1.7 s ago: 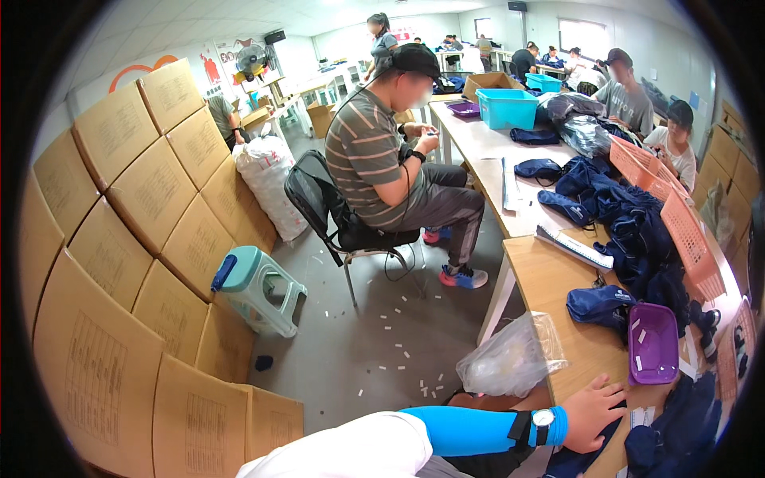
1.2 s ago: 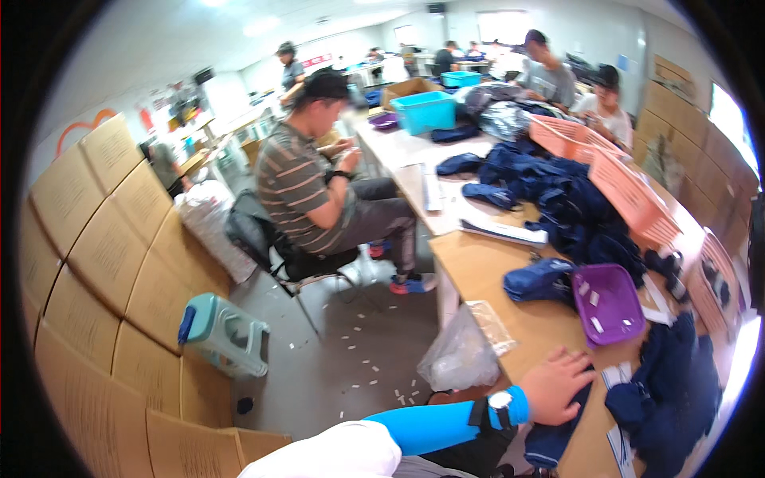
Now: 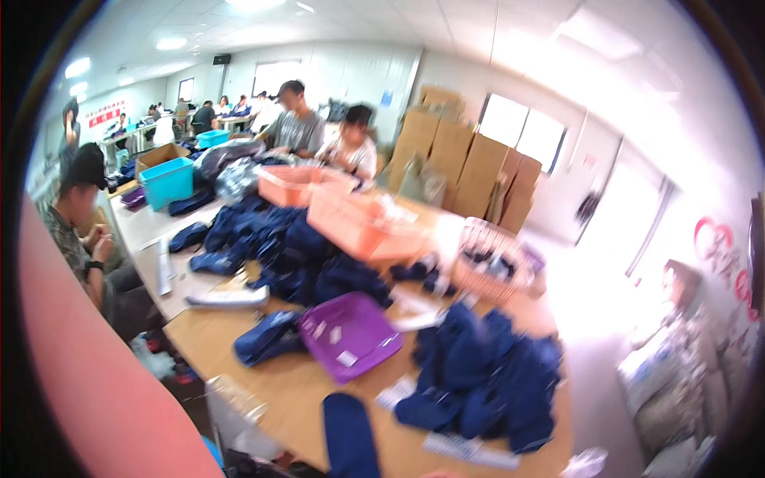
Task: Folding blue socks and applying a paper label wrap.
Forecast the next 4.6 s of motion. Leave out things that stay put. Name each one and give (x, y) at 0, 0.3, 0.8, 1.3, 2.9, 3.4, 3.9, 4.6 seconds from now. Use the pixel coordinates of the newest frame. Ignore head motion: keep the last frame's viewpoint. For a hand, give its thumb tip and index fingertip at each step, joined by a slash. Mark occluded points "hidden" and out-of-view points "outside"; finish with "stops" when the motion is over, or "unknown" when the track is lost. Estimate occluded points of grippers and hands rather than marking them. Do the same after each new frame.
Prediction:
right hand: outside/(421, 476) outside (423, 468)/(419, 465) (424, 471)/(419, 467) outside outside unknown

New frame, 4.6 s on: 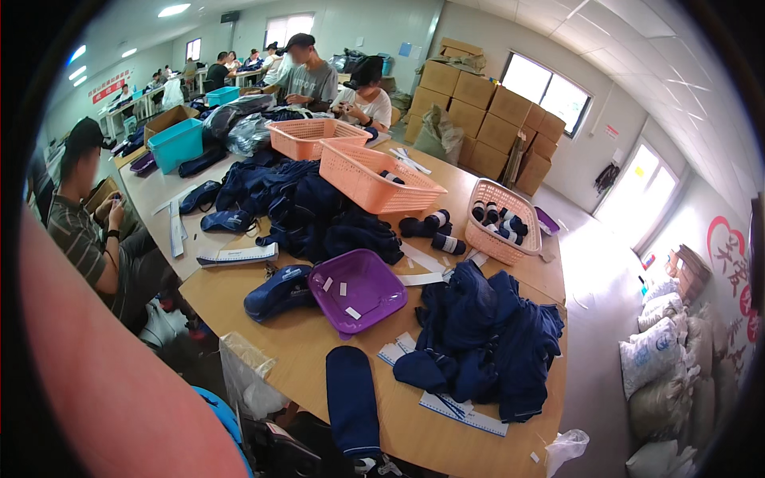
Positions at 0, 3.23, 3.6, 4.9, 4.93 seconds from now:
navy blue eye mask: (276, 290) (276, 290) (276, 290) (280, 276) (277, 274)
left hand: (278, 232)/(256, 175) (207, 417)/(180, 401) (188, 465)/(181, 430) (280, 283)/(272, 263) (273, 281)/(266, 263)

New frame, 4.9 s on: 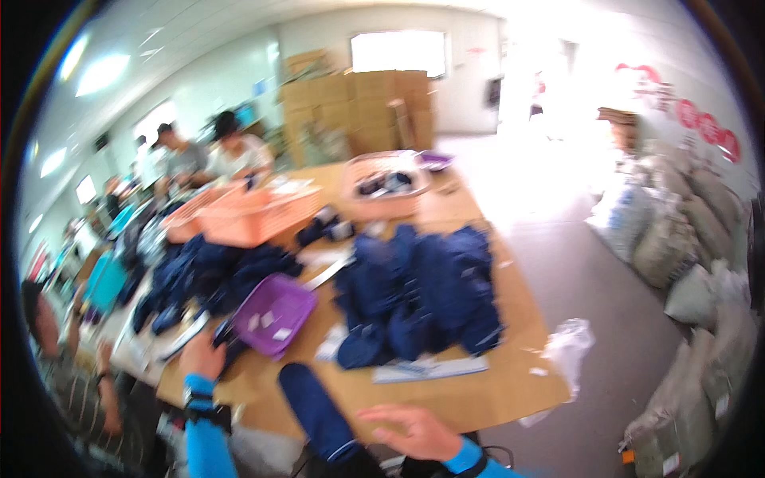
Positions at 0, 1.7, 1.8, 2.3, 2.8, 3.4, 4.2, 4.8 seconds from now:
navy blue eye mask: (227, 338) (381, 420) (404, 405) (384, 416) (418, 408) stops
left hand: (224, 344)/(212, 333) (345, 421)/(344, 411) (385, 425)/(384, 410) (391, 447)/(395, 434) (292, 379)/(280, 369) (306, 381)/(281, 359) (317, 387)/(311, 375) (294, 368)/(279, 355)
right hand: (379, 432)/(364, 416) (395, 404)/(389, 399) (410, 405)/(392, 398) (402, 415)/(389, 398) (423, 384)/(426, 394) (426, 387)/(424, 393) stops

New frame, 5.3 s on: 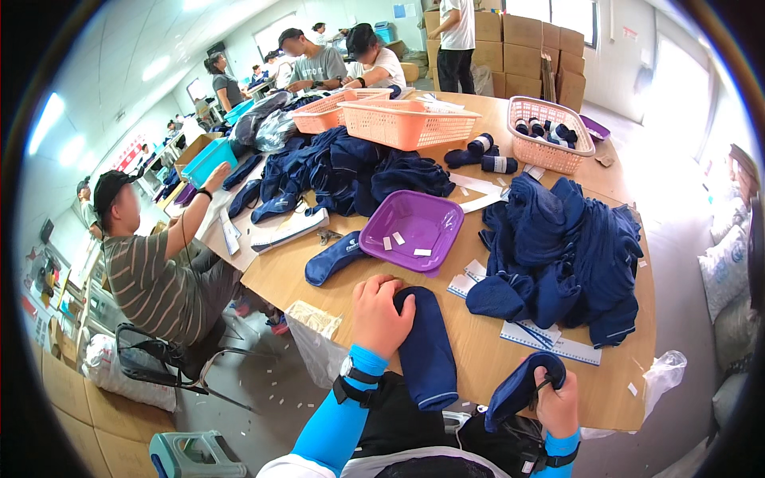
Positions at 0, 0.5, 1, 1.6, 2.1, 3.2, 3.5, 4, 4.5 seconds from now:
navy blue socks: (427, 349) (415, 343) (400, 335) (394, 338) (403, 343) (477, 345) (475, 351) (475, 368) (468, 359)
navy blue eye mask: (521, 385) (518, 385) (520, 386) (522, 389) (484, 368) (471, 319) (471, 319) (476, 338) (471, 341)
left hand: (407, 296)/(400, 287) (397, 281)/(388, 267) (387, 373)/(374, 355) (401, 349)/(396, 319) (407, 387)/(425, 345) (463, 408)/(484, 363) (471, 411)/(484, 366) (462, 411)/(471, 396) (460, 394)/(469, 383)
right hand: (536, 367)/(526, 366) (533, 366)/(525, 366) (536, 367)/(528, 365) (540, 367)/(529, 366) (502, 356)/(525, 308) (477, 412)/(491, 391) (481, 412)/(495, 394) (488, 414)/(489, 400) (484, 379)/(494, 386)

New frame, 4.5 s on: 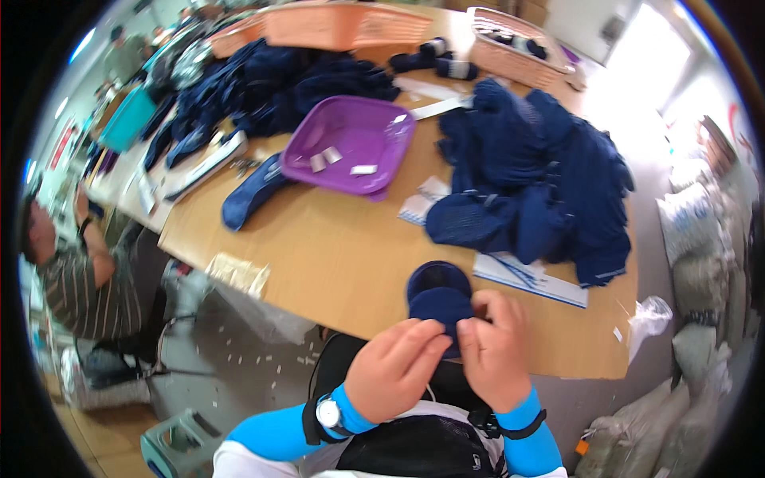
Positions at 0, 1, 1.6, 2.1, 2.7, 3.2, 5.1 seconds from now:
navy blue socks: (441, 313) (444, 303) (449, 305) (455, 306) (462, 307) (488, 302) hidden
navy blue eye mask: (438, 280) (440, 285) (445, 287) (455, 308) (462, 310) (495, 301) hidden
left hand: (430, 349)/(441, 336) (455, 334)/(442, 325) (440, 335)/(443, 303) (440, 332)/(446, 298) (447, 334)/(452, 299) (470, 321)/(461, 298) (527, 335)/(515, 294)
right hand: (458, 327)/(468, 333) (460, 314)/(472, 313) (464, 285)/(475, 295) (460, 281)/(468, 274) (463, 283)/(464, 281) (499, 281)/(494, 265) (591, 281)/(618, 261)

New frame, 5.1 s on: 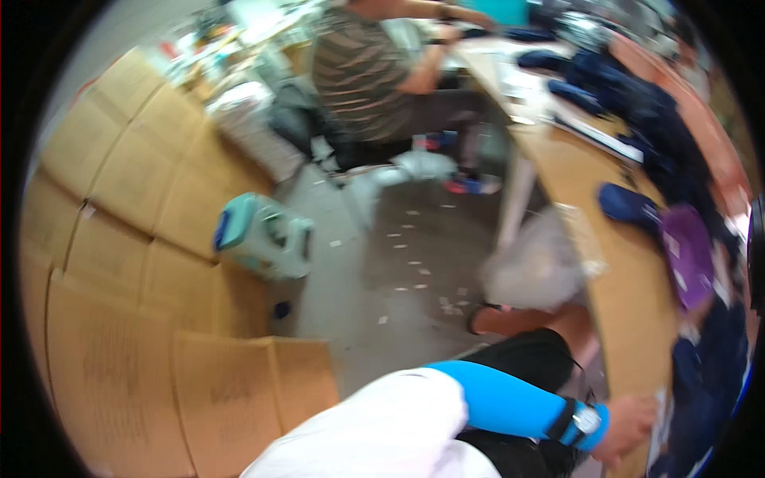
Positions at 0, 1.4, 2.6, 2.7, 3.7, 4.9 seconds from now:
white paper label strip: hidden (649, 359) (624, 388) (625, 388) hidden hidden
left hand: (615, 463)/(638, 433) (637, 366)/(646, 337) (590, 433)/(603, 433) (592, 431)/(604, 433) unknown
right hand: (651, 473)/(669, 477) (651, 477)/(644, 471) (653, 469)/(642, 463) (654, 469)/(642, 462) unknown

